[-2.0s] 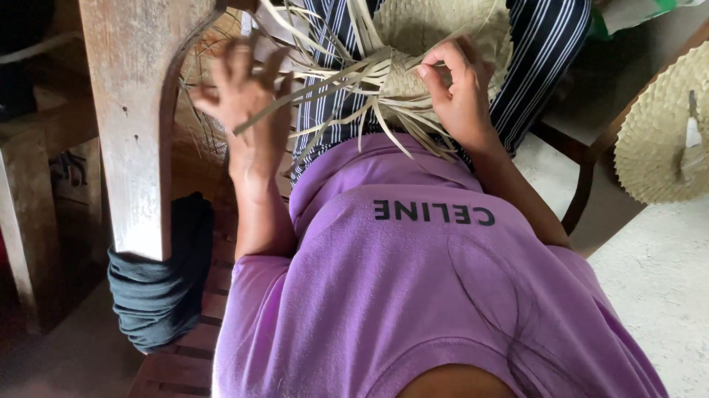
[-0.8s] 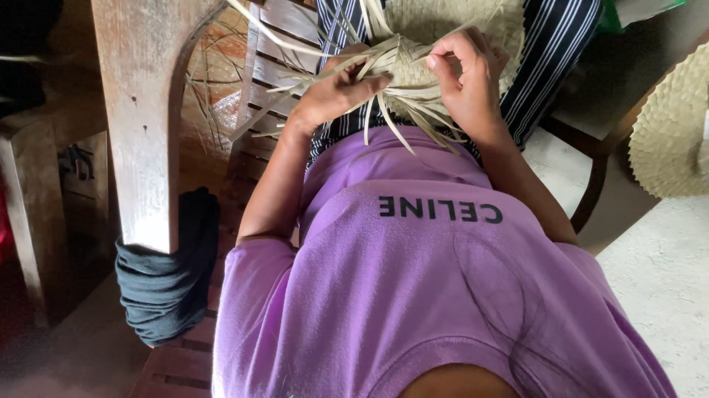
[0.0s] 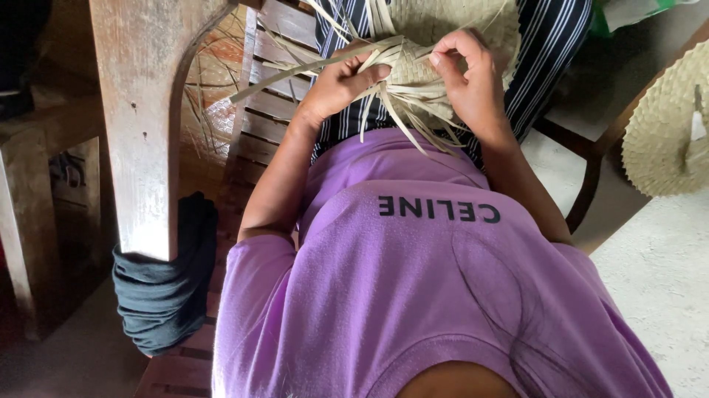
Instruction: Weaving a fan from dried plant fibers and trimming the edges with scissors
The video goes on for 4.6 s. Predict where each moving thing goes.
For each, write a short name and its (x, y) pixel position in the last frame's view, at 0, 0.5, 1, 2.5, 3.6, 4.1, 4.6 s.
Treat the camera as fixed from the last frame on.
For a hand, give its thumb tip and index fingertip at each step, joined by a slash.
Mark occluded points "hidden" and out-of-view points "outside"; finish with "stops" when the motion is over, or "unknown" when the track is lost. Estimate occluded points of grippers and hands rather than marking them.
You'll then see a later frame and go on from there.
left hand: (387, 72)/(392, 69) (392, 71)/(398, 58) (383, 92)/(389, 75) (389, 82)/(405, 44) (395, 74)/(415, 27) (399, 78)/(413, 28) (399, 69)/(405, 24)
right hand: (435, 54)/(437, 59) (433, 56)/(429, 50) (435, 62)/(435, 53) (408, 76)/(420, 75) (417, 68)/(418, 60) (400, 78)/(414, 64) (404, 64)/(421, 63)

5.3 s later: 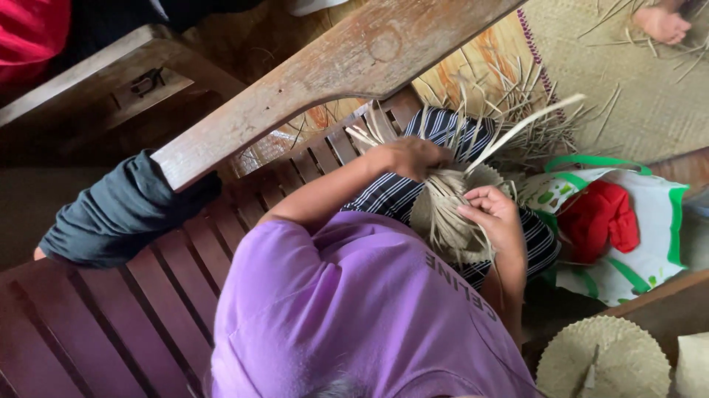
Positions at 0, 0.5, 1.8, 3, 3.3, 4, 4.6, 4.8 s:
unfinished woven fan with loose fiber strips: (454, 205) (451, 210) (461, 204) (455, 239) (454, 213) (455, 214) (480, 249) (480, 249)
scissors with black and red handles: hidden hidden hidden hidden (183, 45) (222, 16) (541, 214) (534, 224)
left hand: (423, 181)/(451, 169) (346, 136)/(354, 107) (275, 88)/(251, 62) (449, 223)/(533, 159) (369, 138)/(383, 78) (232, 37)/outside (514, 217)/(508, 201) (518, 235)/(508, 225)
right hand: (459, 208)/(467, 195) (452, 204)/(459, 201) (474, 198)/(475, 189) (504, 209)/(524, 206) (470, 219)/(469, 213) (501, 215)/(503, 208) (507, 224)/(523, 225) (512, 236)/(531, 218)

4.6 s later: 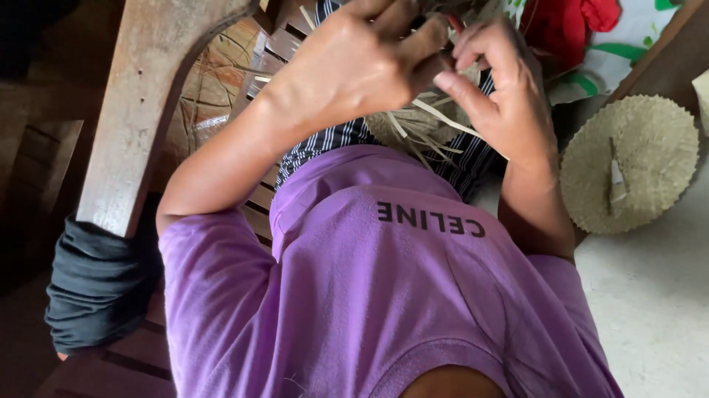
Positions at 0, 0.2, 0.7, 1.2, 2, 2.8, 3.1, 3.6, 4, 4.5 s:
unfinished woven fan with loose fiber strips: (412, 116) (412, 116) (402, 77) (411, 70) stops
scissors with black and red handles: (450, 28) (456, 50) (458, 87) (424, 120) (442, 133) (443, 139) (448, 142) (480, 151) (478, 123) (505, 138)
left hand: (444, 59)/(427, 44) (460, 77)/(444, 74) (379, 117)/(383, 123) (395, 122)/(404, 111) (413, 108)/(413, 107) (414, 112)/(412, 111) (414, 112)/(412, 107) (412, 95)/(421, 94) (421, 119)/(423, 106) (413, 104)/(411, 95)
right hand: (442, 72)/(461, 62) (462, 83)/(470, 49) (451, 126)/(449, 84) (419, 162)/(424, 129) (440, 174)/(442, 134) (445, 173)/(441, 143) (459, 176)/(452, 147) (477, 192)/(470, 146) (477, 165)/(473, 123) (502, 177)/(497, 138)

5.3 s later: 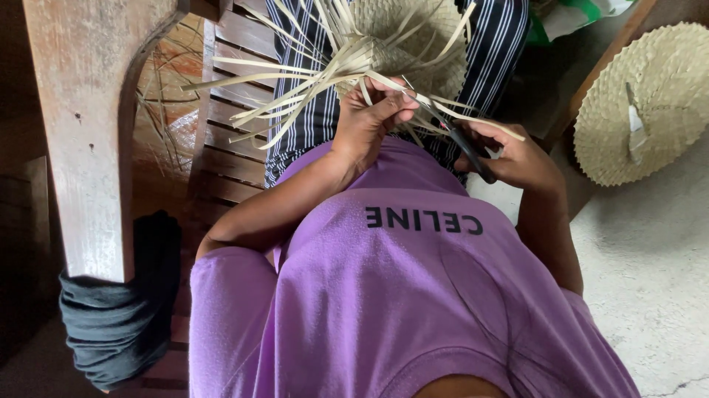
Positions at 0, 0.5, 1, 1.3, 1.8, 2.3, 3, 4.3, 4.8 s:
unfinished woven fan with loose fiber strips: (393, 53) (393, 54) (392, 55) (401, 53) (433, 55) (429, 51) (409, 59) (394, 60) (400, 62)
scissors with black and red handles: (450, 126) (447, 128) (449, 127) (513, 98) outside outside (651, 91) stops
small knife with white-wrapped handle: (635, 119) (635, 119) (635, 119) (635, 119) (635, 119) (635, 119) (624, 141) (388, 58) hidden
left hand: (406, 98)/(401, 86) (408, 101)/(403, 89) (408, 102)/(401, 91) (416, 100)/(406, 92) (404, 104)/(405, 87) (399, 92)/(397, 87) (345, 105)/(346, 103) (367, 81)/(360, 73) (374, 79)/(371, 76)
right hand: (456, 166)/(447, 126) (462, 163)/(454, 132) (468, 155)/(457, 129) (502, 141)/(506, 105) outside (678, 100)/(687, 88) (658, 110)/(642, 109) (395, 69)/(380, 64) (403, 86)/(390, 77)

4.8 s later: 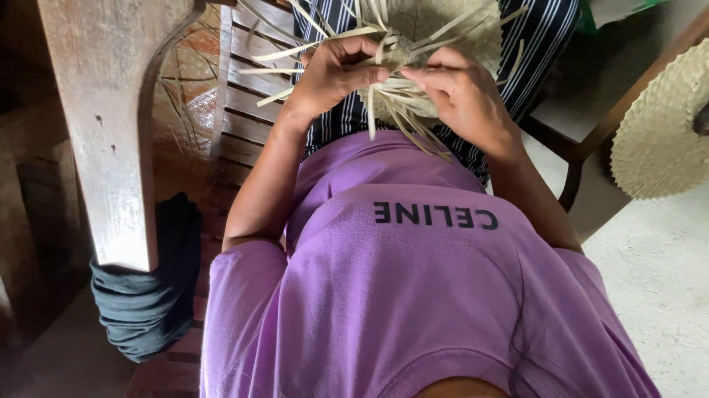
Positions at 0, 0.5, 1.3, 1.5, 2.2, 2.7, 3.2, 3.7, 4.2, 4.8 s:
small knife with white-wrapped handle: hidden hidden hidden hidden (500, 87) (499, 92) (506, 96) (504, 96) (511, 96) (495, 107)
left hand: (389, 74)/(386, 70) (390, 73)/(360, 86) (386, 71)/(394, 67) (385, 69)/(391, 68) (385, 71)/(366, 85) (374, 75)/(376, 84) (385, 81)/(370, 92) (374, 84)/(380, 84) (387, 82)/(362, 91) (388, 76)/(356, 82)

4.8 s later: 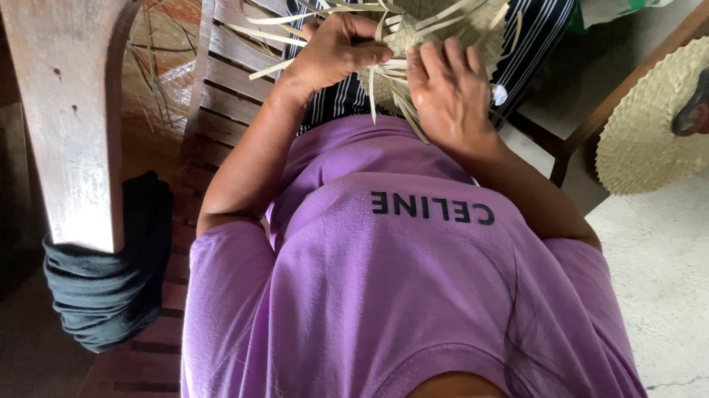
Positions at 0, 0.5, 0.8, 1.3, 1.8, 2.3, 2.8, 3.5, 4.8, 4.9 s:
small knife with white-wrapped handle: (497, 94) (491, 89) (480, 72) (461, 41) (469, 32) hidden hidden hidden hidden hidden
left hand: (389, 54)/(357, 58) (392, 49)/(361, 58) (391, 57)/(355, 59) (391, 51)/(372, 63) (387, 54)/(367, 64) (386, 52)/(359, 58) (388, 51)/(364, 60) (386, 58)/(378, 66) (375, 63)/(380, 46) (372, 63)/(379, 44)
right hand: (416, 62)/(414, 45) (412, 49)/(411, 39) (411, 53)/(413, 50) outside (476, 40)/(466, 26) (464, 44)/(427, 25) (452, 63)/(414, 44) (427, 53)/(403, 53) (426, 72)/(397, 50) (433, 59)/(395, 54)

